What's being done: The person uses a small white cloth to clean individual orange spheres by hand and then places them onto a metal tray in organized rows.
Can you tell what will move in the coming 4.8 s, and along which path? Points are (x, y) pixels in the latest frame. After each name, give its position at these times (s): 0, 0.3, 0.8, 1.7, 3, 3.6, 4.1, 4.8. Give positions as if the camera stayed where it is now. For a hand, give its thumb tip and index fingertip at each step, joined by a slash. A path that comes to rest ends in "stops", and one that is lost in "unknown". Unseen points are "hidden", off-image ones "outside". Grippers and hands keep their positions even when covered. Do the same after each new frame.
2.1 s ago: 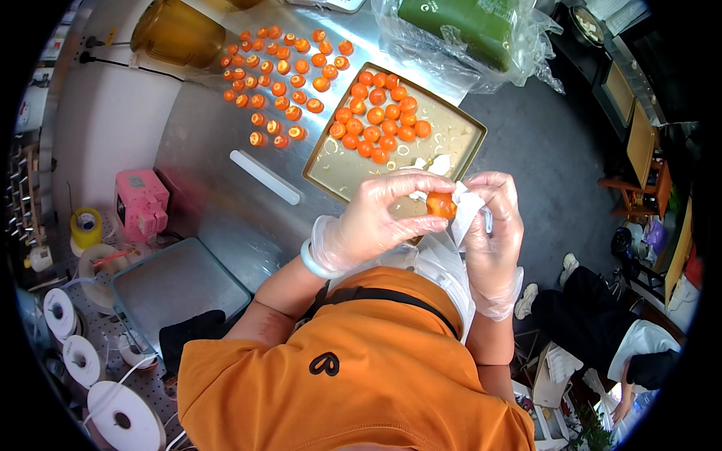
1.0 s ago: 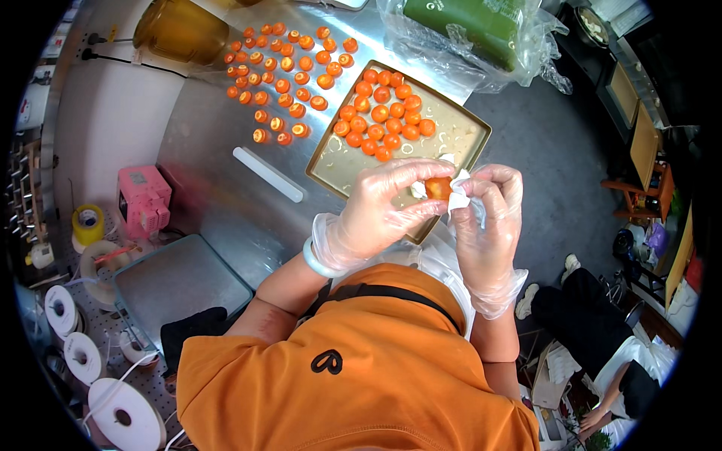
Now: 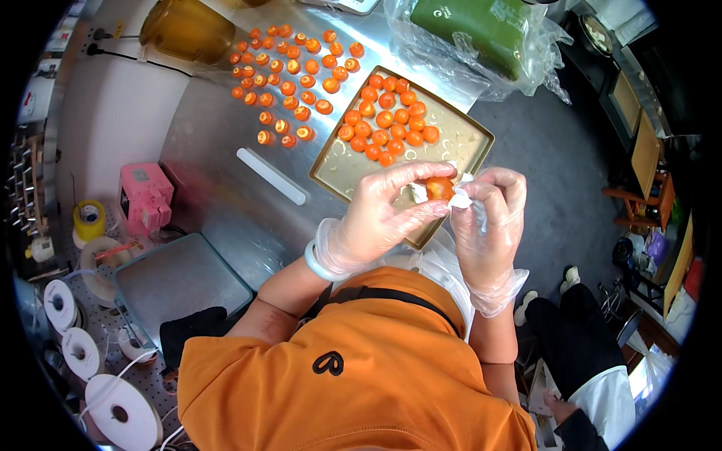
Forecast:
orange sphere: (439, 188) (436, 182) (434, 189) (423, 169) (441, 198) (442, 215) (437, 221) (438, 227)
white tissue: (463, 197) (474, 198) (457, 192) (477, 193) (468, 204) (469, 197) (466, 211) (469, 211)
left hand: (440, 209)/(450, 172) (433, 190)/(443, 161) (438, 206)/(447, 171) (393, 155)/(432, 155) (434, 186)/(452, 180) (439, 197)/(454, 198) (436, 202)/(450, 210) (433, 208)/(449, 221)
right hand: (455, 200)/(466, 190) (466, 195)/(478, 187) (451, 202)/(457, 183) (466, 193)/(473, 185) (447, 224)/(459, 192) (453, 212)/(460, 206) (450, 230)/(453, 204) (457, 228)/(459, 214)

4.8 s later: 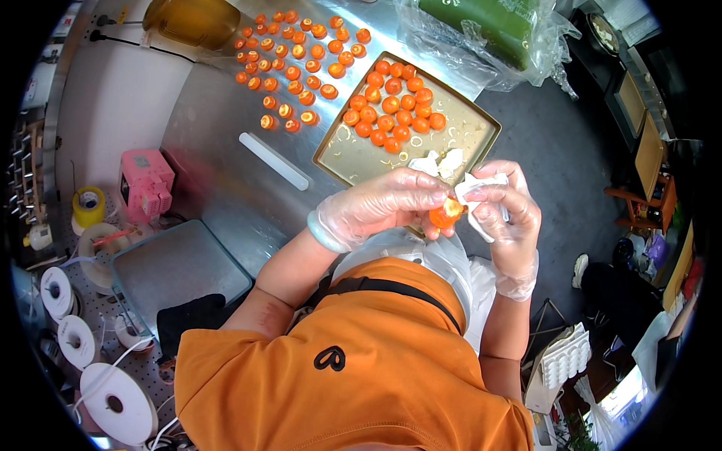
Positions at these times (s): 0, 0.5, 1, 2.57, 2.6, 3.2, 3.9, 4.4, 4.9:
orange sphere: (446, 212) (439, 208) (446, 180) (441, 188) (441, 184) (419, 162) stops
white tissue: (478, 196) (462, 189) (479, 187) (469, 185) (468, 182) (462, 184) (450, 171) (458, 170) (451, 169)
left hand: (441, 192)/(457, 206) (433, 192)/(448, 197) (445, 204)/(455, 163) (440, 199)/(450, 178) (439, 195)/(449, 175) (421, 180)/(420, 143) (418, 176)/(435, 153) (428, 182)/(428, 141) (418, 174)/(422, 139)
right hand: (465, 212)/(467, 198) (453, 207)/(462, 198) (470, 190)/(475, 180) (459, 196)/(467, 188) (460, 195)/(468, 188) (450, 171)/(453, 165) (437, 171)/(443, 163) (449, 174)/(452, 167) (431, 170)/(440, 166)

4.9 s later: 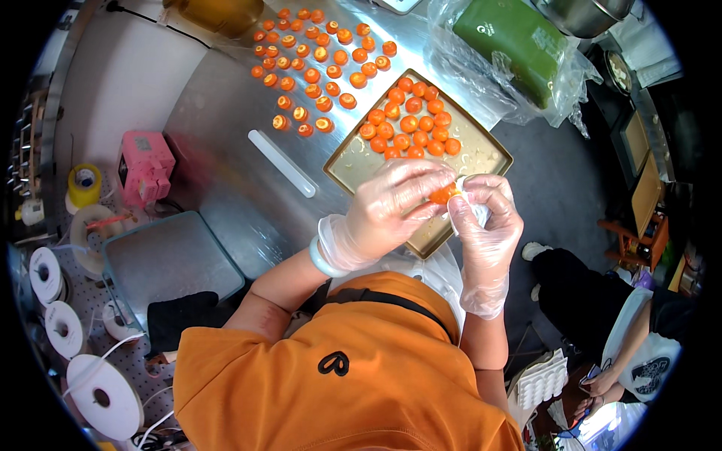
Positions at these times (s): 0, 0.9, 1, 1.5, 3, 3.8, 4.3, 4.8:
orange sphere: (444, 193) (432, 189) (423, 179) (253, 92) (281, 122) stops
white tissue: (469, 205) (467, 209) (466, 206) (476, 232) (466, 150) (485, 156) (491, 162) (491, 162)
left hand: (438, 206)/(449, 175) (432, 212)/(439, 171) (421, 191)/(427, 155) (253, 88)/(261, 87) (427, 167)/(416, 154) (399, 168)/(399, 143) (447, 147)/(429, 135) (464, 125)/(443, 118)
right hand: (450, 203)/(459, 200) (456, 214)/(461, 211) (456, 213)/(460, 212) (465, 232)/(467, 232) (470, 165)/(462, 142) (493, 170)/(483, 152) (542, 79)/(527, 72) unknown

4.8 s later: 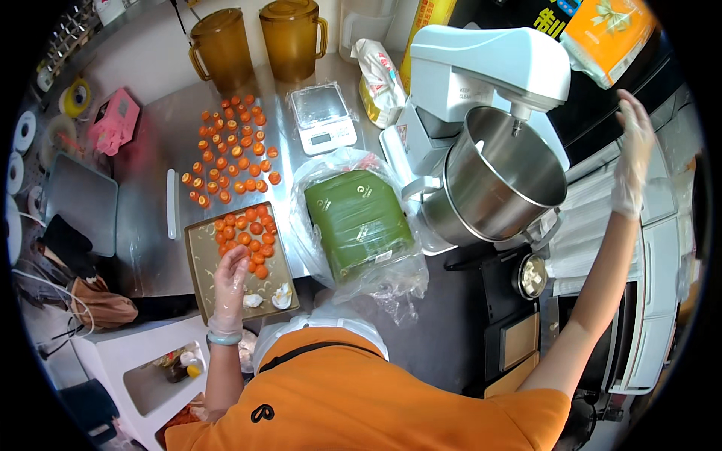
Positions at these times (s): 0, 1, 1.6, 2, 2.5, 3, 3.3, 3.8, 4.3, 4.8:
white tissue: hidden (575, 79) (569, 74) (583, 140) (327, 265) (313, 265) (290, 302) (304, 309) (305, 326) (298, 319)
left hand: (247, 260)/(246, 248) (277, 271)/(275, 259) (298, 266)/(297, 252) (256, 260)/(286, 242) (295, 283)/(343, 266) (316, 336)/(321, 297) (297, 303)/(266, 261) (271, 247)/(269, 226) (280, 232)/(279, 222) (278, 228)/(279, 224)
right hand: (623, 100)/(618, 90) (557, 92)/(552, 88) (568, 71)/(570, 72) (597, 135)/(594, 130) (333, 283)/(337, 284) (319, 244)/(320, 259) (285, 295)/(284, 308) (310, 297)/(314, 317) (311, 321)/(310, 334) (304, 314)/(306, 330)

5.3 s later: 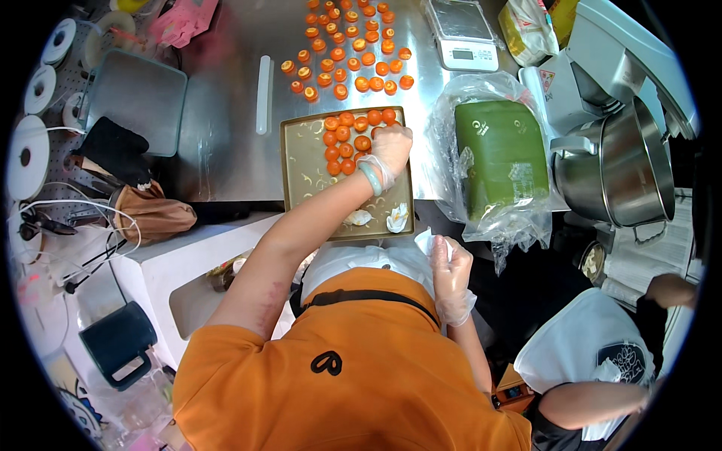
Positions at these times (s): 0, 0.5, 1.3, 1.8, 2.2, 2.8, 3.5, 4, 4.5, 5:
white tissue: (426, 241) (425, 230) (424, 191) (377, 183) (391, 221) (315, 178) (306, 190) (317, 192) (335, 185) (341, 229)
orange sphere: hidden hidden (374, 156) (330, 211) (346, 236) (265, 188) (245, 173) (253, 173) (261, 145) (302, 44)
left hand: (400, 142)/(400, 141) (402, 147)/(399, 137) (388, 161)/(393, 152) (358, 217)/(371, 200) (359, 236)/(369, 210) (292, 206)/(306, 179) (277, 196)/(302, 180) (276, 182)/(310, 181) (281, 150)/(316, 158) (313, 50)/(314, 43)
right hand: (439, 238)/(434, 259) (438, 224)/(432, 244) (428, 191)/(423, 185) (378, 211)/(372, 198) (387, 238)/(386, 230) (316, 190)/(319, 188) (297, 199)/(305, 194) (304, 199)/(311, 198) (324, 196)/(326, 199) (333, 240)/(332, 243)

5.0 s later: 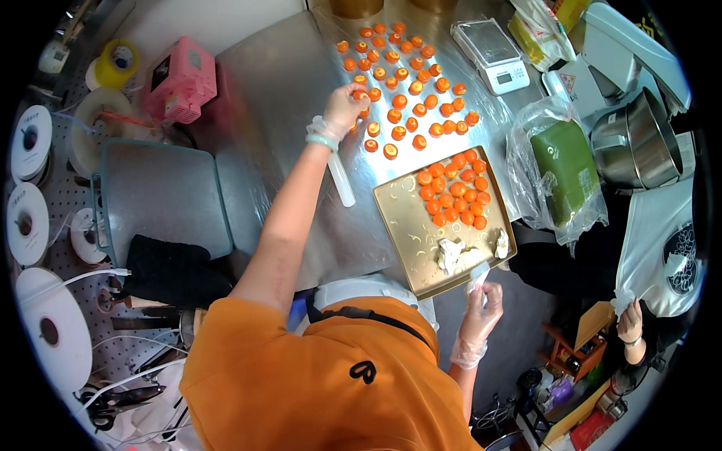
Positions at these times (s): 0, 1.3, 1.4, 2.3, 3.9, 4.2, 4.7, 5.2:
white tissue: (478, 276) (481, 306) (482, 308) (516, 276) (495, 280) (492, 278) (499, 294) hidden
orange sphere: (479, 222) hidden hidden (502, 284) (492, 263) (485, 273) (483, 261) (466, 242)
left hand: (369, 100)/(365, 91) (476, 221)/(480, 221) (478, 224)/(485, 221) (493, 292)/(508, 268) (481, 269)/(496, 244) (473, 278)/(490, 250) (473, 274)/(490, 246) (460, 257)/(471, 229)
right hand: (474, 288)/(475, 291) (476, 315)/(475, 318) (476, 316)/(476, 319) (509, 281)/(513, 283) (491, 280)/(506, 270) (488, 275)/(502, 269) (504, 291)/(508, 276) (525, 202)/(526, 169)

